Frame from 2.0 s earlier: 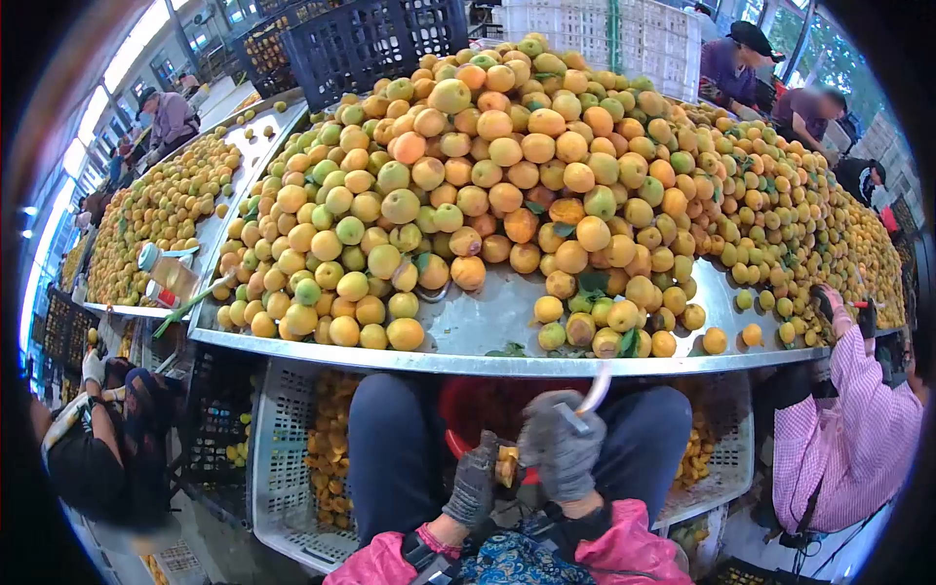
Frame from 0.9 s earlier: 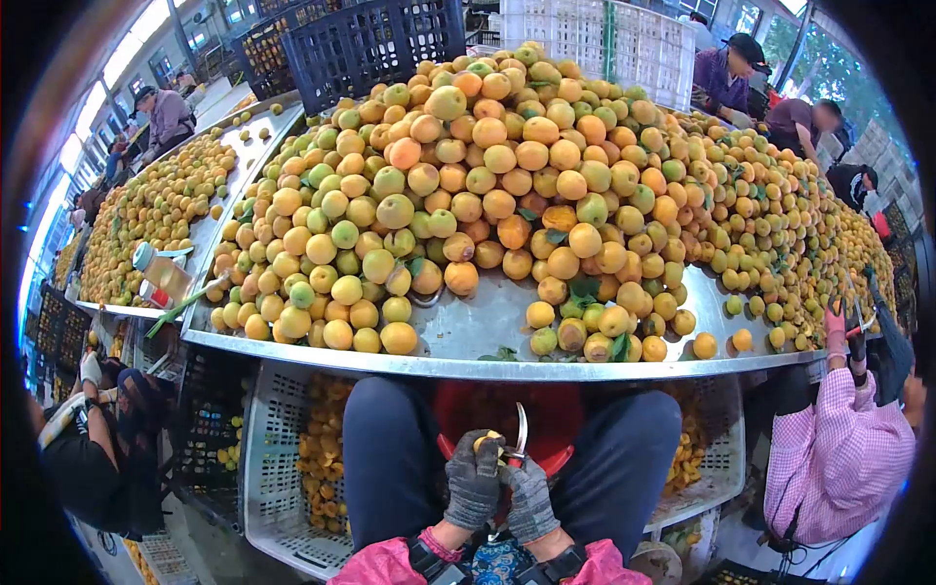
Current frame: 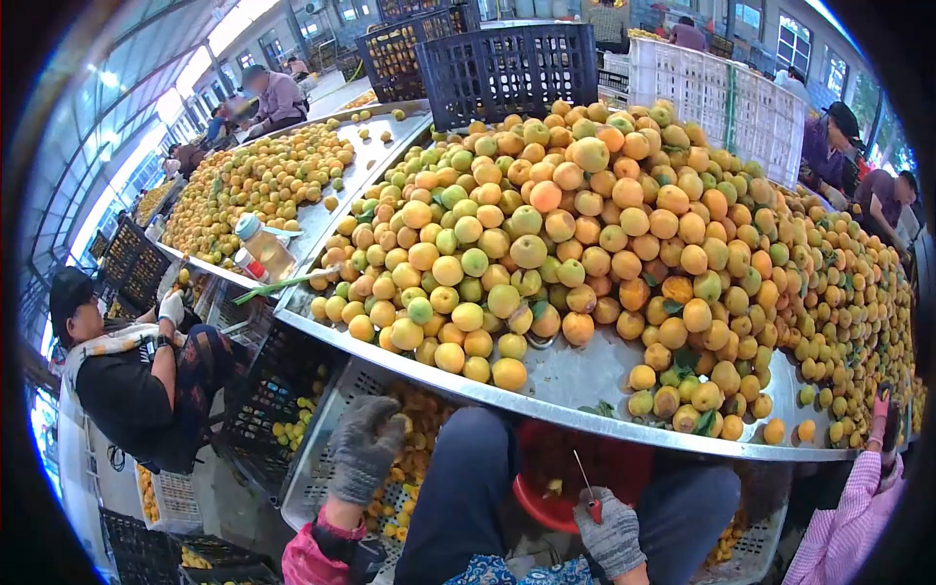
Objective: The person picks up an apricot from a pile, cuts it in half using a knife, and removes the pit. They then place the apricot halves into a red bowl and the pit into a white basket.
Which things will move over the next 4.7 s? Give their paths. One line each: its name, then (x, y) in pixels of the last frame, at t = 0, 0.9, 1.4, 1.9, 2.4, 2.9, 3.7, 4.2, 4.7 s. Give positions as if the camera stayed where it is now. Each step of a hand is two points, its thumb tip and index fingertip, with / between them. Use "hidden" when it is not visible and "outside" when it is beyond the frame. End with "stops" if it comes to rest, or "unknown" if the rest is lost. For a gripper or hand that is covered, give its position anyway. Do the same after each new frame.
curved knife with red handle: (591, 496) (645, 478) (633, 478) (619, 502) (611, 528) (604, 520) (589, 523) (581, 528) (599, 514)
small yellow apricot: hidden (578, 276) (619, 451) (609, 480) (608, 506) (589, 509) (583, 513) (575, 520) (581, 512)
left hand: (402, 417)/(395, 405) (573, 291)/(579, 265) (610, 447)/(615, 431) (597, 481)/(623, 476) (609, 522)/(613, 486) (572, 526)/(596, 495) (585, 533)/(581, 499) (575, 536)/(574, 504) (569, 530)/(574, 515)
right hand: (572, 510)/(586, 494) (634, 483)/(625, 473) (623, 489)/(615, 488) (607, 514)/(606, 495) (607, 543)/(611, 522) (590, 537)/(598, 509) (581, 540)/(597, 496) (572, 539)/(590, 494) (577, 526)/(580, 505)

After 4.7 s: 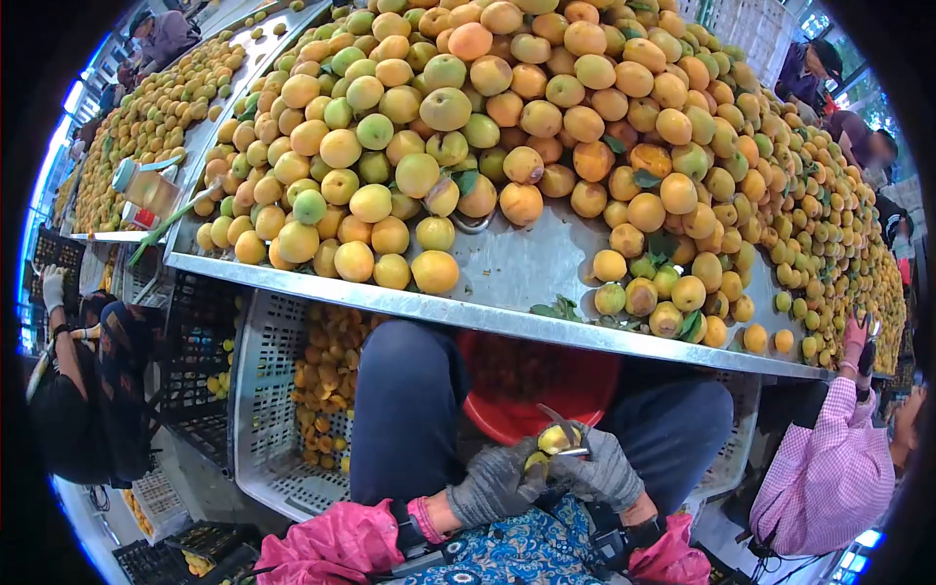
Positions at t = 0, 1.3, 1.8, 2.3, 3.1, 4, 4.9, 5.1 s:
curved knife with red handle: (573, 445) (570, 487) (582, 442) (681, 426) (602, 409) (613, 399) (663, 391) (658, 388)
small yellow apricot: (551, 443) (538, 487) (547, 483) (547, 477) (540, 487) (533, 479) (534, 407) (540, 399)
left hand: (541, 468)/(543, 447) (539, 508)/(557, 477) (550, 473)/(559, 453) (540, 475)/(547, 449) (557, 490)/(553, 451) (551, 471)/(555, 437) (510, 367)/(538, 382) (503, 367)/(547, 376)
right hand: (551, 465)/(549, 433) (544, 518)/(540, 488) (567, 461)/(561, 444) (663, 421)/(627, 408) (577, 410)/(562, 411) (580, 397)/(570, 400) (635, 371)/(622, 378) (631, 368)/(622, 373)

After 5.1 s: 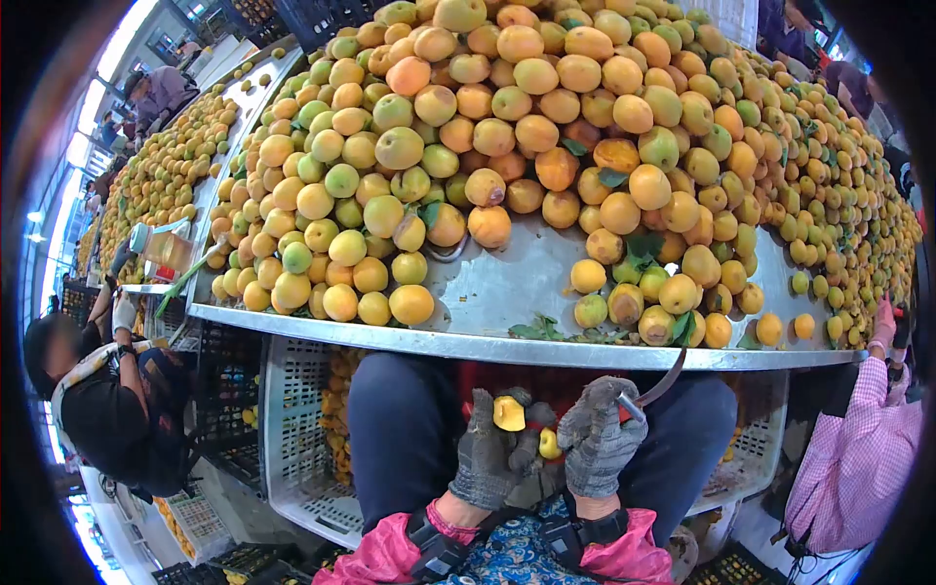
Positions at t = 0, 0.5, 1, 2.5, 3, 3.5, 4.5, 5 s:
curved knife with red handle: (635, 405) (625, 420) (619, 404) (641, 475) (590, 437) (579, 423) (550, 492) (557, 499)
small yellow apricot: (516, 420) (262, 418) hidden hidden hidden hidden hidden hidden
yellow apricot with brown patch: (409, 233) (409, 233) (405, 218) outside hidden hidden hidden hidden
large yellow apricot: (383, 214) (383, 214) (383, 214) (383, 214) (383, 214) (344, 176) (512, 482) (533, 484)
left hand: (477, 391)/(523, 397) (271, 412)/(264, 393) (396, 252)/(408, 215) outside/(728, 577) (291, 279)/(291, 264) (372, 228)/(348, 191) (495, 513)/(522, 437) (531, 522)/(535, 446)
right hand: (601, 386)/(596, 391) (591, 399)/(581, 407) (583, 396)/(571, 402) (640, 509)/(648, 501) (556, 436)/(547, 442) (556, 427)/(543, 434) (541, 515)/(526, 480) (535, 512)/(534, 480)

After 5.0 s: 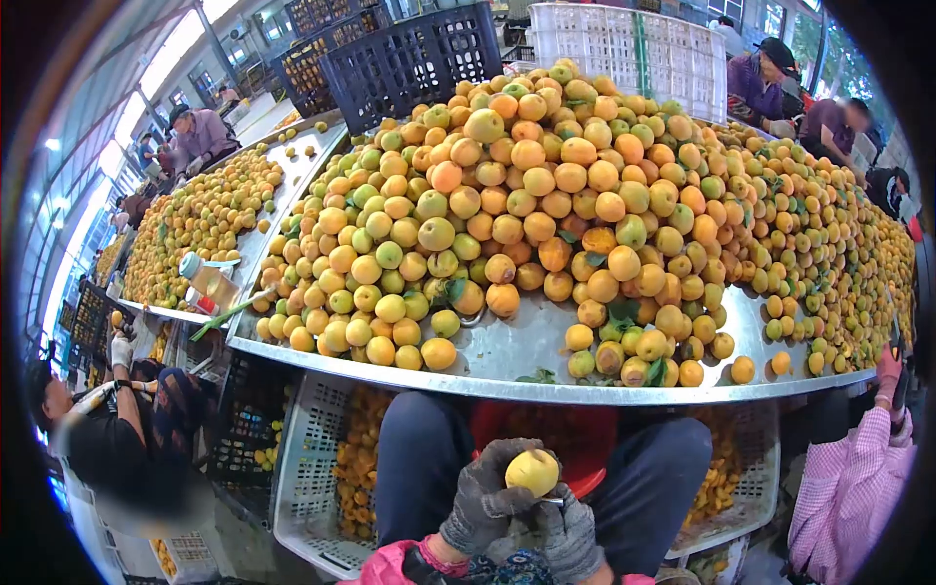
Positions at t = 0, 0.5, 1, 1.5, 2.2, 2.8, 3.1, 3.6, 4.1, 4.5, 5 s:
curved knife with red handle: (553, 497) (551, 492) (551, 495) (552, 498) (535, 493) (571, 472) (525, 528) (582, 433) (534, 421) (580, 356) (584, 381)
large yellow apricot: (532, 472) (521, 484) (522, 479) (523, 473) (523, 478) (492, 460) (493, 485) (513, 528) (524, 529) (522, 450) (340, 413)
left hand: (530, 496)/(534, 447) (522, 514)/(536, 469) (506, 521)/(531, 483) (536, 498)/(520, 457) (541, 499)/(534, 467) (494, 458)/(511, 450) (480, 465)/(518, 471) (513, 501)/(538, 525) (536, 518)/(550, 512) (529, 454)/(548, 429) (366, 434)/(356, 403)
right hand: (535, 506)/(534, 484) (547, 515)/(547, 494) (532, 522)/(536, 482) (527, 510)/(545, 449) (519, 515)/(530, 456) (555, 486)/(539, 471) (513, 547)/(517, 498) (589, 433)/(559, 411) (541, 407)/(517, 436) (561, 351)/(547, 371) (550, 385)/(548, 397)

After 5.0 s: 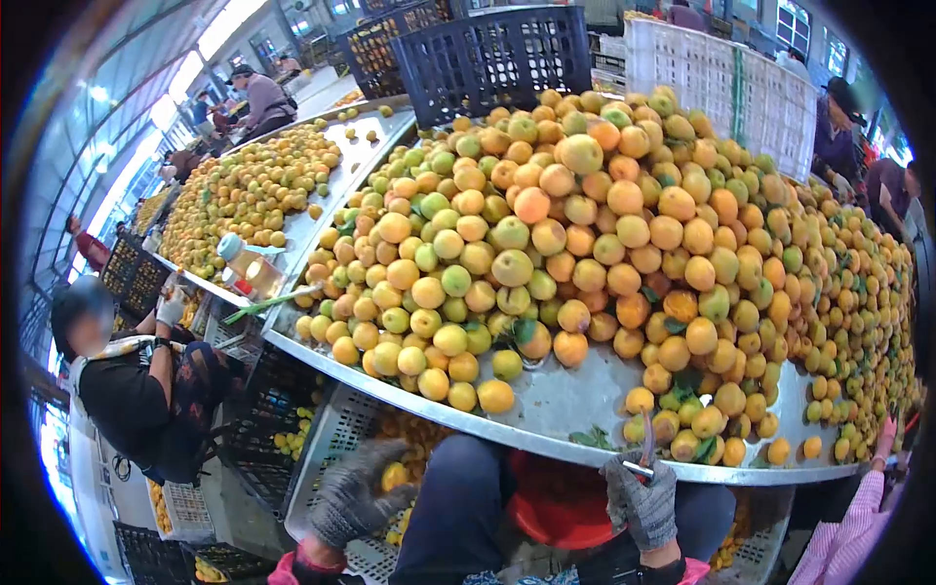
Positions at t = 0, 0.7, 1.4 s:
curved knife with red handle: (645, 465) (670, 445) (637, 486)
blemished orange apricot: (573, 314) (576, 315) (598, 446)
left hand: (416, 491)/(408, 454) (580, 335)/(576, 297) (598, 448)/(605, 433)
right hand: (612, 466)/(606, 473) (657, 449)/(649, 448) (615, 495)/(618, 480)

